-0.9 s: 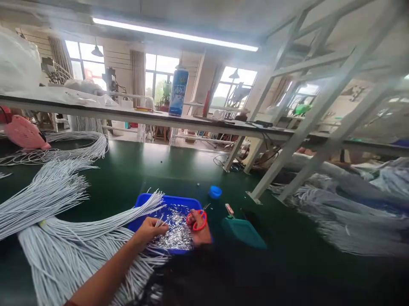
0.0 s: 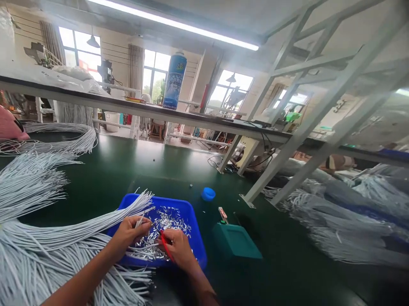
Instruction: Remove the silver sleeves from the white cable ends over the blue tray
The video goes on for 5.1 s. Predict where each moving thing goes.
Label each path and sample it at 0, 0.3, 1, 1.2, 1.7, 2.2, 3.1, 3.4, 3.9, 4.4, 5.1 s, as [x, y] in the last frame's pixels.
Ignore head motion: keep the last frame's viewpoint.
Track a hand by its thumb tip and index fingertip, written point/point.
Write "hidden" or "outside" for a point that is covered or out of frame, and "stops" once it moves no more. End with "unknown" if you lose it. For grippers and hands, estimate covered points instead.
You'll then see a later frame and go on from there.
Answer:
red-handled scissors: [166, 244] [166, 241] [172, 236] [168, 238] [174, 234] [169, 235] [164, 244] [163, 245] [167, 234] [181, 231] [175, 236]
left hand: [152, 223]/[152, 226] [154, 227]/[153, 227] [156, 228]/[154, 235] [158, 233]/[152, 242] [156, 244]/[158, 234] [155, 242]/[153, 237] [153, 227]/[152, 227] [153, 226]/[152, 232] [156, 232]/[151, 239] [156, 234]/[155, 234] [159, 230]/[158, 229]
right hand: [157, 239]/[169, 248] [158, 238]/[172, 248] [160, 230]/[157, 229] [159, 231]/[161, 238] [161, 233]/[162, 231] [157, 232]/[158, 237] [155, 238]/[172, 248] [154, 241]/[167, 251] [157, 229]/[157, 234] [169, 221]/[172, 232] [163, 230]/[164, 233]

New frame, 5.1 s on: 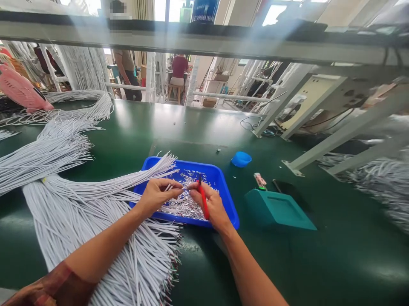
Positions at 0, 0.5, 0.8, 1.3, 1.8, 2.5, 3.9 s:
red-handled scissors: [203, 197] [196, 203] [194, 204] [203, 195] [210, 194] [199, 198] [188, 202]
left hand: [184, 191]/[183, 189] [181, 186]/[181, 185] [180, 187]/[180, 186] [182, 185]/[180, 189] [185, 196]/[184, 196] [180, 197]/[177, 193] [178, 186]/[176, 193]
right hand: [189, 191]/[189, 194] [184, 198]/[203, 208] [184, 197]/[201, 209] [189, 192]/[189, 194] [196, 186]/[197, 195] [185, 191]/[184, 192] [180, 197]/[186, 201]

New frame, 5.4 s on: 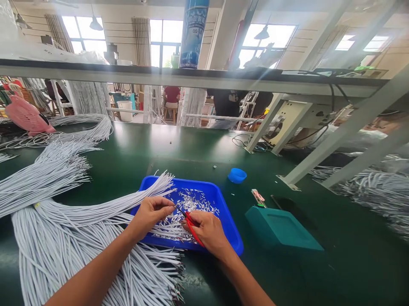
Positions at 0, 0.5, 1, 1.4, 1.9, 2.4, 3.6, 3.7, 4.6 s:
red-handled scissors: [191, 226] [187, 223] [193, 217] [207, 213] [215, 211] [212, 210] [207, 214] [202, 216] [190, 227]
small bunch of white cables: [126, 219] [126, 219] [122, 224] [125, 222] [142, 228] hidden hidden hidden hidden
left hand: [176, 207]/[175, 207] [175, 205]/[172, 213] [177, 218]/[174, 223] [178, 219]/[175, 216] [153, 243]/[163, 223] unknown
right hand: [183, 219]/[198, 230] [181, 220]/[189, 228] [178, 215]/[179, 220] [198, 200]/[201, 213] [206, 200]/[208, 211] [203, 202]/[207, 214] [197, 204]/[196, 211] [189, 208]/[186, 208] [179, 221]/[186, 229]

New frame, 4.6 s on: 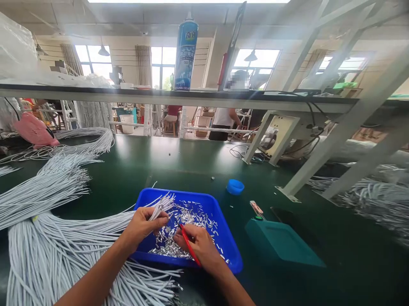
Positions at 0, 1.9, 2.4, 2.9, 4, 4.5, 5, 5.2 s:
red-handled scissors: [187, 241] [199, 224] [186, 239] [184, 242] [190, 233] [190, 234] [185, 241] [185, 240]
right hand: [175, 235]/[183, 244] [188, 215]/[189, 219] [176, 231]/[186, 241] [175, 235]/[191, 245] [176, 224]/[181, 234] [178, 227]/[184, 234] [176, 234]/[194, 246] [175, 234]/[193, 246]

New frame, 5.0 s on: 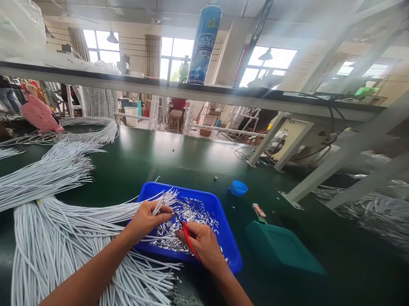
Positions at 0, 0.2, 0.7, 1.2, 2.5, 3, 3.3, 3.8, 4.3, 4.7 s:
red-handled scissors: [187, 236] [187, 235] [186, 235] [182, 231] [187, 236] [186, 235] [186, 235] [196, 227] [207, 227] [189, 235]
left hand: [173, 215]/[171, 215] [173, 216]/[172, 216] [173, 214]/[170, 221] [176, 223]/[170, 230] [172, 210]/[166, 218] [173, 212]/[171, 213] [174, 210]/[168, 219] [175, 215]/[172, 224] [176, 221]/[166, 230] [172, 212]/[169, 212]
right hand: [178, 229]/[195, 241] [178, 228]/[195, 241] [177, 228]/[185, 239] [177, 222]/[183, 231] [177, 228]/[193, 241] [176, 231]/[185, 245] [175, 229]/[189, 243] [183, 217]/[180, 220] [196, 210]/[195, 221] [179, 226]/[189, 239]

